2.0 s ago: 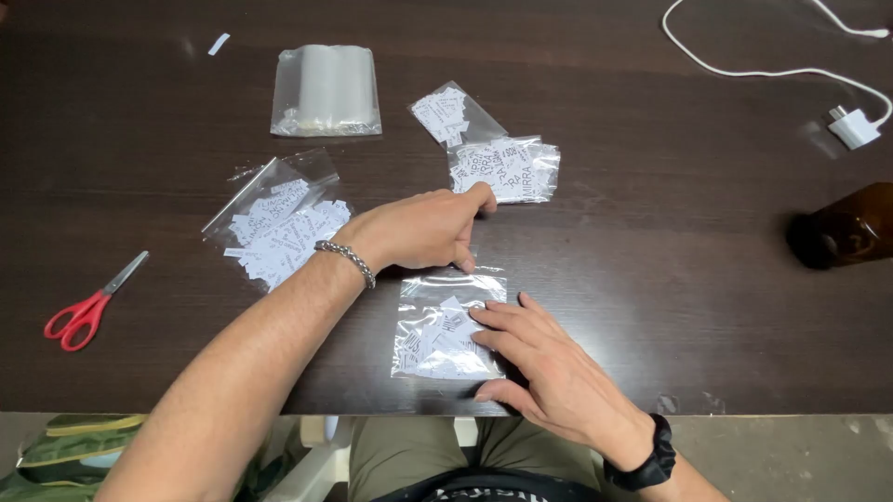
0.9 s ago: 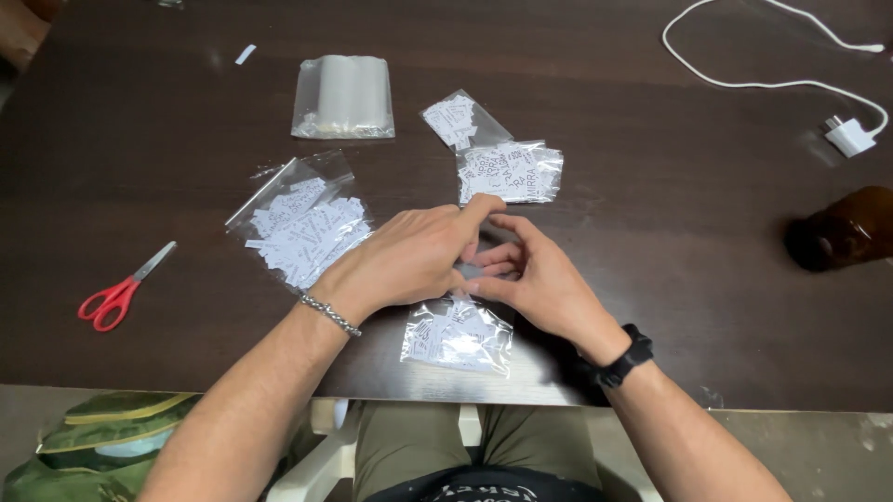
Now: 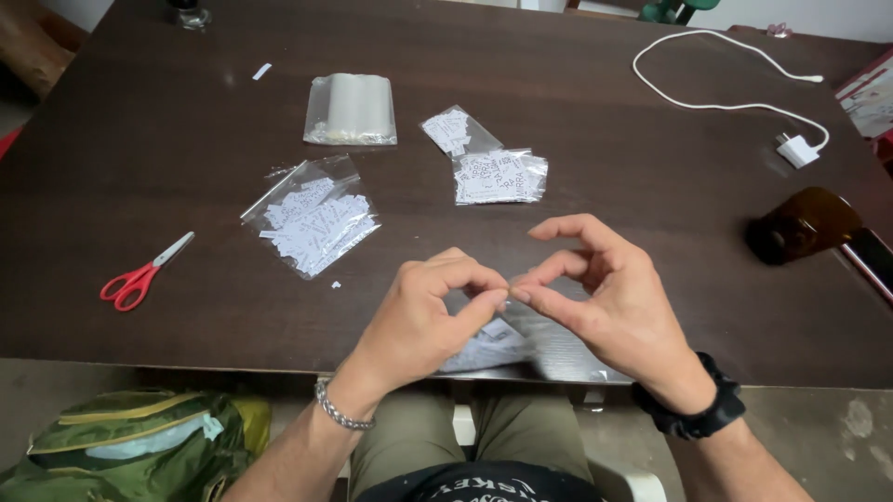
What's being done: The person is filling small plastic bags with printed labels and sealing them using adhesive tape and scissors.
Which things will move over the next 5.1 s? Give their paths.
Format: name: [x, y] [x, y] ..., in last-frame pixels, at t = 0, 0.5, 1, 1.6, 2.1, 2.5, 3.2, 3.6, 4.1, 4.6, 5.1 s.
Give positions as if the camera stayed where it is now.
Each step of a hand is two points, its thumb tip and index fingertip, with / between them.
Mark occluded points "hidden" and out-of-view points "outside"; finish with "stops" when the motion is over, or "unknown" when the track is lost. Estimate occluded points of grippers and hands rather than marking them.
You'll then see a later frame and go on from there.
clear plastic bag of printed labels: [484, 342] [526, 444] [528, 394] [526, 394] [536, 379] [527, 370] [538, 390] [549, 365] [475, 193] stops
clear plastic bag full of labels: [320, 224] [320, 224] [320, 224] [320, 224] [320, 224] [320, 224] [320, 224] [320, 224] [320, 224] [315, 206] [260, 242]
left hand: [501, 297]/[506, 305] [513, 422]/[573, 350] [535, 378]/[526, 349] [465, 358]/[491, 373] [537, 395]/[506, 331] [527, 397]/[497, 324] [541, 404]/[498, 430] [538, 369]/[489, 415] [469, 247]/[455, 228] [291, 233]/[297, 236] [246, 248]/[241, 213]
right hand: [515, 291]/[532, 243] [585, 407]/[517, 337] [805, 359]/[645, 261] [574, 352]/[566, 368] [598, 344]/[574, 357] [533, 365]/[533, 309] [526, 393]/[527, 347] [590, 352]/[578, 294] [598, 497]/[563, 436] [529, 462]/[506, 434] [403, 323]/[406, 270]

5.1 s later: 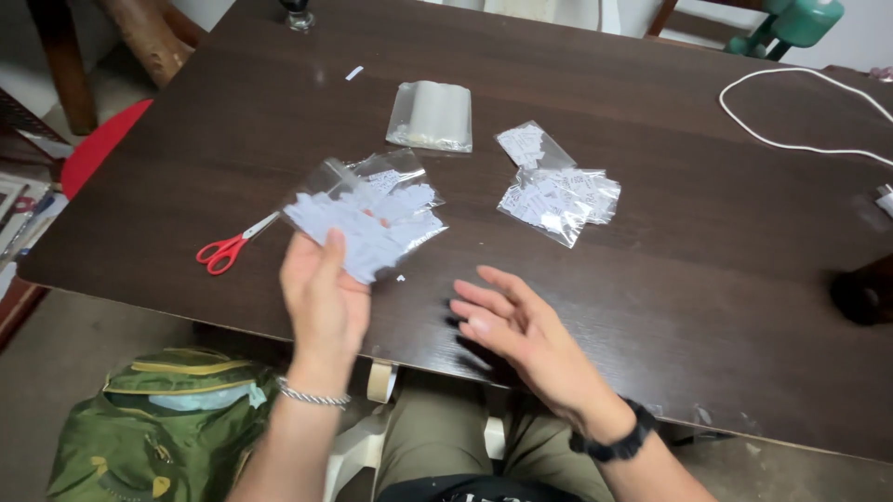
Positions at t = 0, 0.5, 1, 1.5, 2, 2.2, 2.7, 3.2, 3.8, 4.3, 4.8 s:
clear plastic bag full of labels: [346, 227] [562, 314] [565, 324] stops
small piece of clear tape: [650, 421] [650, 421] [650, 421] [650, 421] [650, 421] [650, 421] [650, 419] [658, 417] [668, 410] [679, 418] [684, 495]
left hand: [339, 230]/[336, 197] [531, 306]/[524, 296] [607, 445]/[588, 464] [636, 454]/[638, 465] [628, 473]/[613, 485] [634, 452]/[628, 453] [639, 447]/[643, 461] [644, 435]/[650, 450] [641, 416]/[617, 386] [653, 400]/[633, 376] [686, 487]/[684, 493]
right hand: [474, 322]/[476, 272] [579, 286]/[569, 278] [795, 398]/[788, 378] [783, 498]/[772, 485] [766, 467]/[754, 454] [755, 467]/[746, 455] [718, 454]/[714, 429] [671, 438]/[674, 398] [682, 408]/[704, 383] [700, 423]/[722, 391] [673, 478]/[616, 393]

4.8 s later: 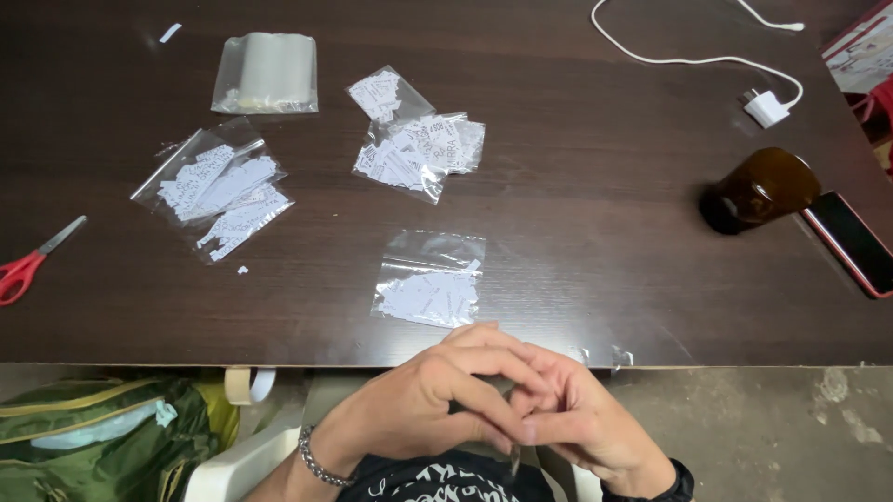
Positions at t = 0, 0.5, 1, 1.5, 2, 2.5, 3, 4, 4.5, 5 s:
clear plastic bag full of labels: [430, 286] [430, 286] [427, 286] [429, 291] [431, 295] [442, 309] [430, 320] [451, 324] [460, 328] [458, 342]
small piece of clear tape: [513, 453] [431, 259] [443, 238] [442, 249] hidden hidden hidden hidden hidden hidden
left hand: [519, 443]/[516, 451] [422, 253]/[433, 261] [444, 230]/[467, 198] [443, 243]/[462, 196] [438, 274]/[452, 203] [447, 267]/[450, 274] [349, 305]/[389, 256] [418, 287]/[426, 289] [420, 304]/[424, 278] [403, 307]/[426, 306]
right hand: [512, 435]/[473, 353] [476, 346]/[468, 314] [432, 346]/[438, 291] [460, 323]/[494, 245] [448, 260]/[482, 197] [451, 271]/[483, 221] [477, 313]/[483, 266] [488, 300]/[467, 308] [486, 305]/[470, 309] [503, 318]/[486, 313]

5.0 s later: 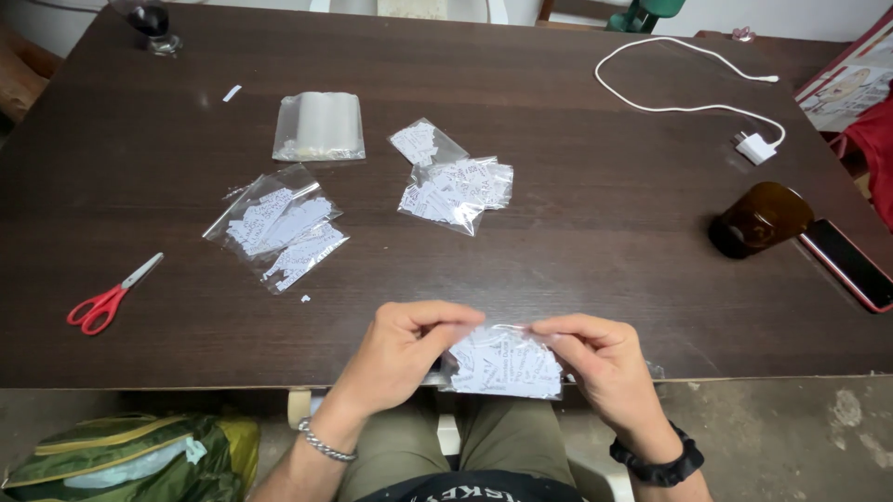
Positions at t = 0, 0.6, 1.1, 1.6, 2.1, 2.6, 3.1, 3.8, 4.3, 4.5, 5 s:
clear plastic bag full of labels: [504, 361] [518, 347] [517, 360] [517, 357] [520, 373] [513, 377] [510, 370] [472, 200] [444, 210] stops
clear plastic bag with fewer labels: [257, 215] [257, 215] [257, 215] [257, 215] [257, 215] [257, 215] [257, 215] [257, 215] [250, 213] [243, 216] [333, 234]
left hand: [463, 326]/[482, 325] [499, 355]/[475, 308] [527, 368]/[482, 314] [530, 397]/[505, 333] [527, 388]/[490, 414] [482, 337]/[489, 347] [513, 388]/[481, 413] [466, 247]/[439, 185] [244, 228]/[224, 225] [236, 214]/[223, 219] [309, 222]/[302, 227]
right hand: [548, 336]/[532, 332] [574, 336]/[552, 345] [597, 325]/[580, 274] [522, 351]/[523, 294] [508, 374]/[505, 311] [500, 383]/[504, 313] [499, 369]/[504, 317] [601, 353]/[613, 262] [554, 417]/[542, 356] [535, 420]/[517, 366] [469, 328]/[472, 267]

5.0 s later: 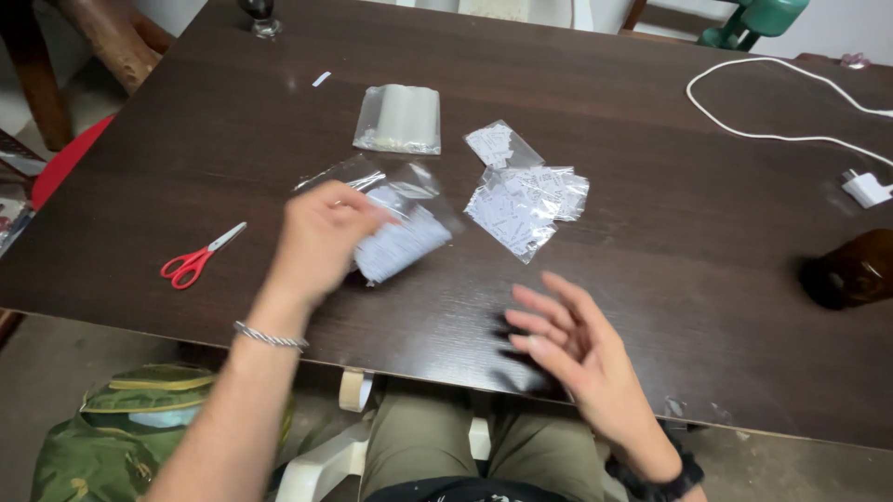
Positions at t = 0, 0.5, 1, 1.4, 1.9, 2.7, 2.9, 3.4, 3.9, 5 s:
clear plastic bag with fewer labels: [405, 230] [557, 317] [536, 311] stops
small piece of clear tape: hidden hidden [674, 420] [674, 420] [673, 422] [692, 417] [690, 415] [719, 421] [745, 425] [614, 437]
left hand: [385, 216]/[378, 220] [573, 272]/[563, 290] [655, 451]/[632, 490] [662, 454]/[666, 468] [659, 438]/[664, 448] [714, 431]/[671, 376] [709, 424]/[678, 377] [735, 431]/[701, 375] [626, 391]/[646, 400] [528, 340]/[539, 309]
right hand: [533, 345]/[541, 282] [737, 413]/[745, 377] outside [757, 485]/[755, 469] [700, 439]/[711, 402] [710, 420]/[740, 385] [711, 422]/[743, 387] [740, 429]/[785, 388] [757, 436]/[806, 396] [622, 425]/[607, 353]

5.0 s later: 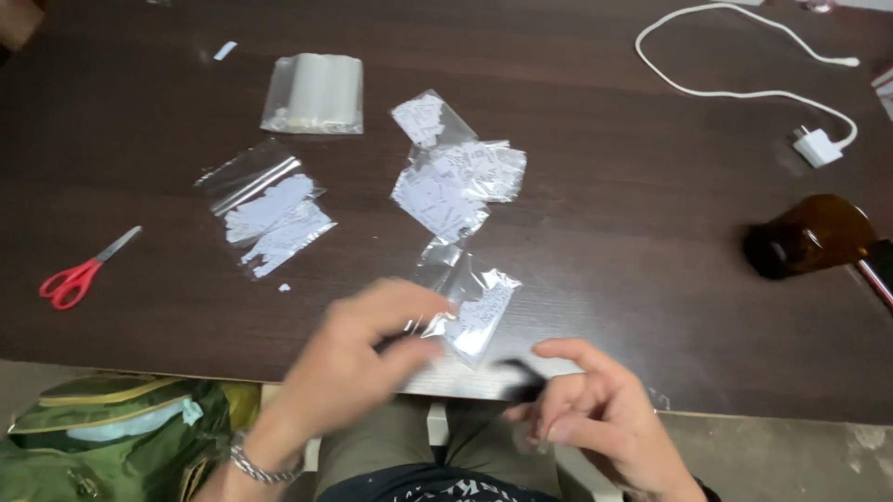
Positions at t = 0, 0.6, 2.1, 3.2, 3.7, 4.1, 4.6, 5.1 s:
clear plastic bag with fewer labels: [472, 307] [472, 307] [457, 365] [445, 330] [462, 336] [488, 436] [485, 331] [517, 355]
small piece of clear tape: [537, 441] hidden [424, 315] hidden hidden hidden [475, 269] [508, 283]
left hand: [439, 346]/[453, 309] [456, 434]/[442, 444] [420, 316]/[392, 298] [449, 321]/[442, 327] [422, 341]/[429, 351] [443, 437]/[491, 326] [459, 325]/[456, 332] [456, 338]/[473, 322]
right hand: [544, 428]/[533, 349] [483, 386]/[454, 347] [463, 378]/[501, 269] [448, 320]/[463, 254] [458, 337]/[479, 292] [489, 431]/[438, 383] [609, 381]/[497, 339] [539, 328]/[527, 312]

